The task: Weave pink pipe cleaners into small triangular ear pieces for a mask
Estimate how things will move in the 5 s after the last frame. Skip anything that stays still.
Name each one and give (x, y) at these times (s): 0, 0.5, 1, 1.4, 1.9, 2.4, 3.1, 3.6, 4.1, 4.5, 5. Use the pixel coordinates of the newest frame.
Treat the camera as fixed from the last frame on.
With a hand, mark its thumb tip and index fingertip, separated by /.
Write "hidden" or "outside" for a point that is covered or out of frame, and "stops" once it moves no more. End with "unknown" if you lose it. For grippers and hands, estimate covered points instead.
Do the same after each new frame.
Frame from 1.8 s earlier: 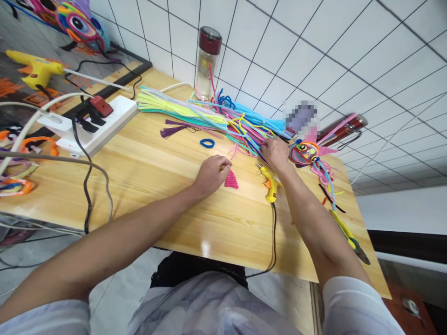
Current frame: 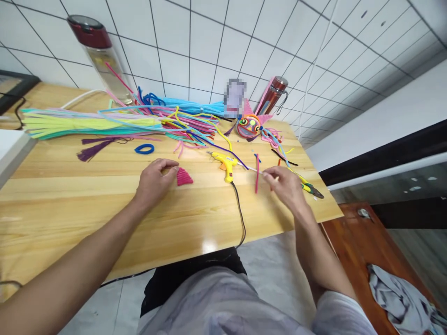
short pink pipe cleaner: (257, 173) (257, 173) (257, 173) (257, 173) (260, 172) (191, 172) (183, 158) (176, 166) stops
short red pipe cleaner: (279, 164) (279, 164) (276, 174) (273, 172) (265, 173) stops
left hand: (176, 168)/(177, 167) (167, 165)/(158, 168) (178, 158)/(171, 159) (182, 162)/(176, 165) (177, 161)/(175, 165) (180, 166)/(181, 169) (180, 169)/(178, 174) (173, 176)/(171, 184) (175, 174)/(173, 183) (174, 172)/(172, 179) (174, 169)/(171, 177)
right hand: (264, 175)/(261, 177) (280, 174)/(279, 178) (273, 171)/(274, 175) (273, 169)/(273, 171) (259, 164)/(260, 169) (204, 166)/(202, 171) (203, 157)/(201, 160) (193, 171)/(190, 171) (191, 171)/(184, 166) stops

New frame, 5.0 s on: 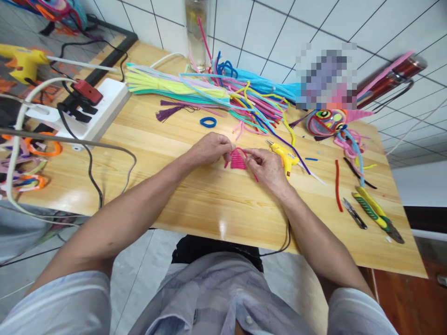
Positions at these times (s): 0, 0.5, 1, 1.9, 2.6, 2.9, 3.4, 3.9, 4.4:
pink woven pipe-cleaner triangle: (238, 161) (238, 161) (236, 144) (247, 157) (247, 159) stops
short pink pipe cleaner: (241, 151) (254, 139) (260, 134) (259, 141) (254, 145) stops
left hand: (233, 150)/(229, 157) (237, 155)/(227, 152) (238, 146)/(229, 145) (249, 149)/(245, 152) (246, 157)/(245, 154) (246, 158)/(245, 155) (248, 157)/(246, 154) (249, 156)/(246, 154) (248, 159)/(247, 156)
right hand: (248, 160)/(239, 152) (263, 151)/(256, 150) (270, 146)/(263, 144) (270, 150)/(261, 146) (257, 149)/(254, 156) (258, 149)/(256, 157) stops

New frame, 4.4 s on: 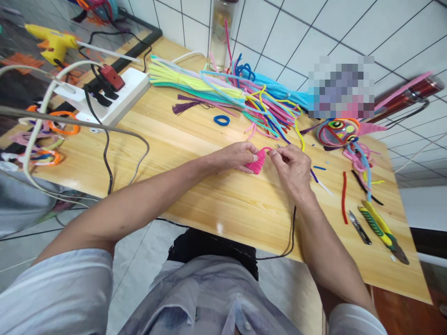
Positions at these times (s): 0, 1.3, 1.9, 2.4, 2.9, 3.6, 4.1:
pink woven pipe-cleaner triangle: (257, 163) (259, 166) (273, 156) (279, 154) stops
short pink pipe cleaner: (267, 149) (264, 156) (285, 172) stops
left hand: (258, 160)/(258, 156) (260, 164)/(261, 160) (265, 159)/(265, 151) (274, 156)/(271, 149) (278, 151)/(271, 149) (277, 153)/(269, 151) (277, 153)/(268, 151)
right hand: (270, 151)/(268, 159) (261, 152)/(264, 153) (286, 141)/(285, 147) (294, 140)/(292, 146) stops

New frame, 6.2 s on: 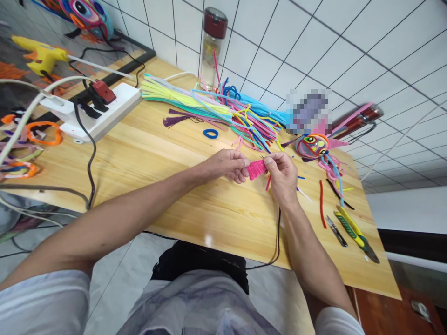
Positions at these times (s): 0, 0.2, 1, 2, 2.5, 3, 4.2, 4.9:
left hand: (253, 164)/(247, 169) (252, 167)/(247, 171) (248, 166)/(249, 162) (251, 160)/(248, 164) (249, 162)/(248, 163) (251, 163)/(249, 164) (253, 165)/(255, 163) (255, 167)/(253, 165)

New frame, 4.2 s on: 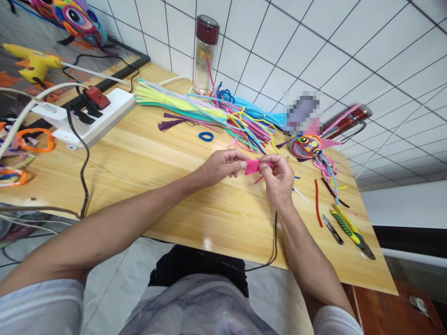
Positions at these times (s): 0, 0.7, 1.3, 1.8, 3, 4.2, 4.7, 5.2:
short pink pipe cleaner: (259, 179) (259, 180) (259, 179) (261, 167) (252, 180) (259, 162) (255, 176) (258, 178)

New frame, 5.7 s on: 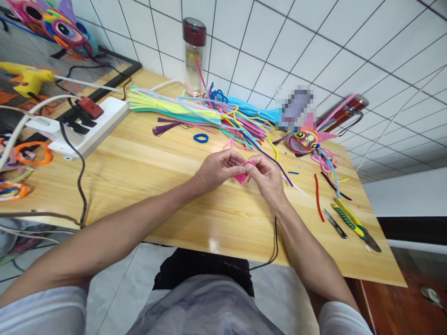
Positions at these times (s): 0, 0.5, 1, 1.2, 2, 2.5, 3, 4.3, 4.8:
pink woven pipe-cleaner triangle: (241, 176) (241, 173) (239, 177) (239, 176) (238, 170) (236, 169) (235, 163) (234, 157) (235, 158)
short pink pipe cleaner: (249, 168) (247, 168) (248, 170) (247, 169) (243, 164) (242, 162) (239, 158) (239, 153) (240, 154)
left hand: (251, 170)/(244, 166) (247, 168)/(244, 167) (250, 170)/(243, 170) (247, 168)/(243, 170) (240, 163)/(237, 167) (243, 160)/(236, 162) (236, 152)/(231, 156) (233, 146)/(226, 150) (235, 148)/(229, 151)

